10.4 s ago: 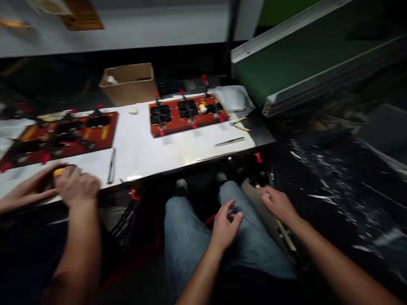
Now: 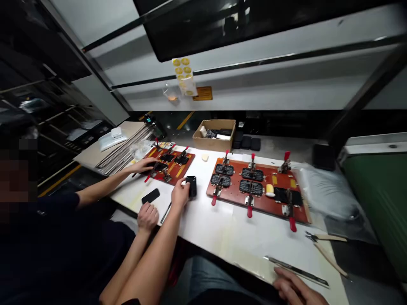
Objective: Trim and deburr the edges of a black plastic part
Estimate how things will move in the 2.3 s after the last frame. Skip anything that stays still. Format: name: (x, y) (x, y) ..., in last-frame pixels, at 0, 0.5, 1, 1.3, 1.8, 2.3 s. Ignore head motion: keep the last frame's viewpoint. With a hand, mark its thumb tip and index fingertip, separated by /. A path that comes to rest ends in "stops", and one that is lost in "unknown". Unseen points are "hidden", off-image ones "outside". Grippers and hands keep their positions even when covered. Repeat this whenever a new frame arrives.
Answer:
black plastic shell: hidden hidden outside (245, 212) (233, 227) (285, 179)

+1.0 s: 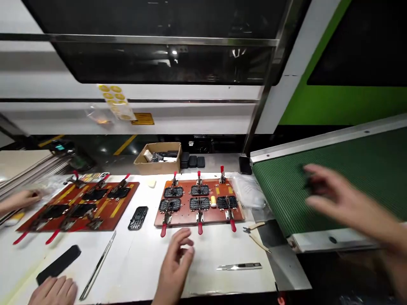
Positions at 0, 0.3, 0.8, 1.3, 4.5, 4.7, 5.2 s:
black plastic shell: (310, 180) (191, 234) (177, 257) (223, 189) (226, 191) stops
black plastic shell: (200, 191) (200, 191) (200, 191) (200, 191) (200, 191) (200, 192) (197, 246)
left hand: (192, 246)/(190, 233) (198, 234)/(205, 231) (185, 245)/(191, 253) (173, 236)/(181, 237) (177, 241)/(174, 242) (190, 246)/(193, 248) (181, 271)/(180, 237)
right hand: (308, 194)/(309, 169) (196, 246)/(197, 236) (191, 257)/(188, 256) (227, 190)/(229, 191) (199, 179)/(202, 177) (203, 193)/(207, 192) (199, 244)/(200, 250)

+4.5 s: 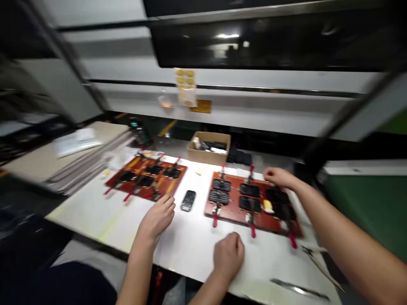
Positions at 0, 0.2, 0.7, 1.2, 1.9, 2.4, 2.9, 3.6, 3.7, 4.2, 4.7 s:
black plastic shell: (249, 190) (254, 192) (264, 248) outside (233, 300) outside (223, 302) (234, 298) (232, 294) (178, 220) (209, 182)
cream-handled cutting pliers: (313, 253) (313, 253) (313, 253) (330, 263) outside outside outside (324, 266) stops
metal utility knife: (300, 290) (300, 290) (300, 290) (300, 290) (300, 290) (300, 290) (300, 290) (300, 290) (300, 290) (292, 294) outside
left hand: (230, 234)/(224, 232) (245, 244)/(246, 247) (256, 272)/(243, 234) outside/(271, 280) outside/(234, 261) outside/(229, 262) outside/(236, 269) outside/(246, 268) outside/(245, 266) (255, 231)/(213, 213) (232, 193)/(224, 178)
right hand: (257, 177)/(260, 176) (259, 193)/(263, 194) (275, 252)/(274, 259) (346, 285)/(340, 268) outside outside outside (312, 275)/(306, 260) (306, 289)/(299, 279) (291, 295)/(286, 295) outside/(306, 304)

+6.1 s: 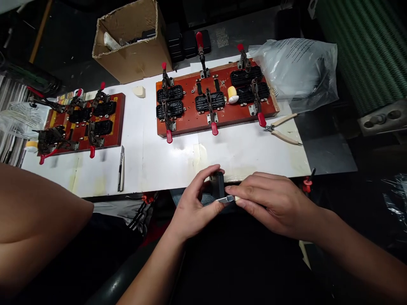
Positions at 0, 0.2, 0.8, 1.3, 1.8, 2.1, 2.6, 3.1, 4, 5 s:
black plastic shell: (218, 186) (219, 187) (228, 193) (227, 184) (219, 183) (220, 183) (226, 191) (220, 180) (220, 167) (219, 168)
metal utility knife: (233, 198) (234, 198) (260, 175) (252, 179) (237, 191) (234, 192) (249, 162) (272, 150) stops
yellow-handled sponge applicator: (233, 95) (233, 95) (233, 95) (233, 95) (233, 95) (233, 95) (233, 95) (233, 95) (232, 137) (222, 159)
left hand: (228, 200)/(220, 168) (229, 201)/(222, 171) (240, 209)/(231, 174) (232, 200)/(229, 168) (227, 197)/(224, 169) (226, 197)/(223, 168) (230, 205)/(234, 176) (229, 194)/(221, 166) (224, 183)/(217, 154) (224, 180)/(218, 155)
right hand: (242, 202)/(227, 192) (242, 202)/(227, 191) (237, 184)/(245, 187) (230, 183)/(238, 186) (243, 197)/(227, 186) (239, 196)/(227, 187) (248, 165)/(241, 158) (241, 186)/(227, 164) (229, 141)/(228, 131) (220, 157)/(225, 155)

